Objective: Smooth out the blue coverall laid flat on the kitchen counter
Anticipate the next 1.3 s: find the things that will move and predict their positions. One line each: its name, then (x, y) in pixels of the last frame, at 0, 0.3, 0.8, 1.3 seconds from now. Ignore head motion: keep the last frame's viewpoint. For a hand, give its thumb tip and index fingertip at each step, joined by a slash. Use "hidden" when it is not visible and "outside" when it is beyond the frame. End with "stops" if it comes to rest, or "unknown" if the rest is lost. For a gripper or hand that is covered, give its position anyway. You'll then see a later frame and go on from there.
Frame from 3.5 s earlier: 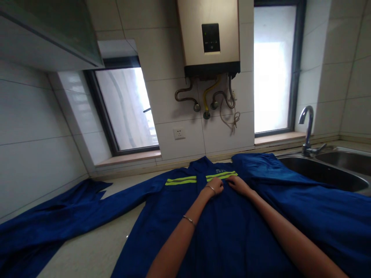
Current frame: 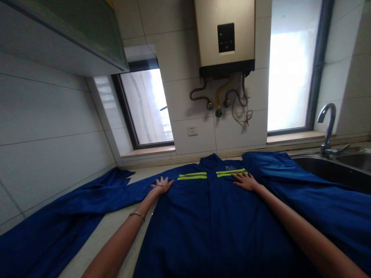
left hand: (175, 181)/(169, 179) (213, 196)/(210, 184) (207, 187)/(207, 188) (211, 187)/(211, 188)
right hand: (234, 183)/(232, 174) (230, 179)/(229, 171) (222, 188)/(221, 182) (211, 228)/(216, 229)

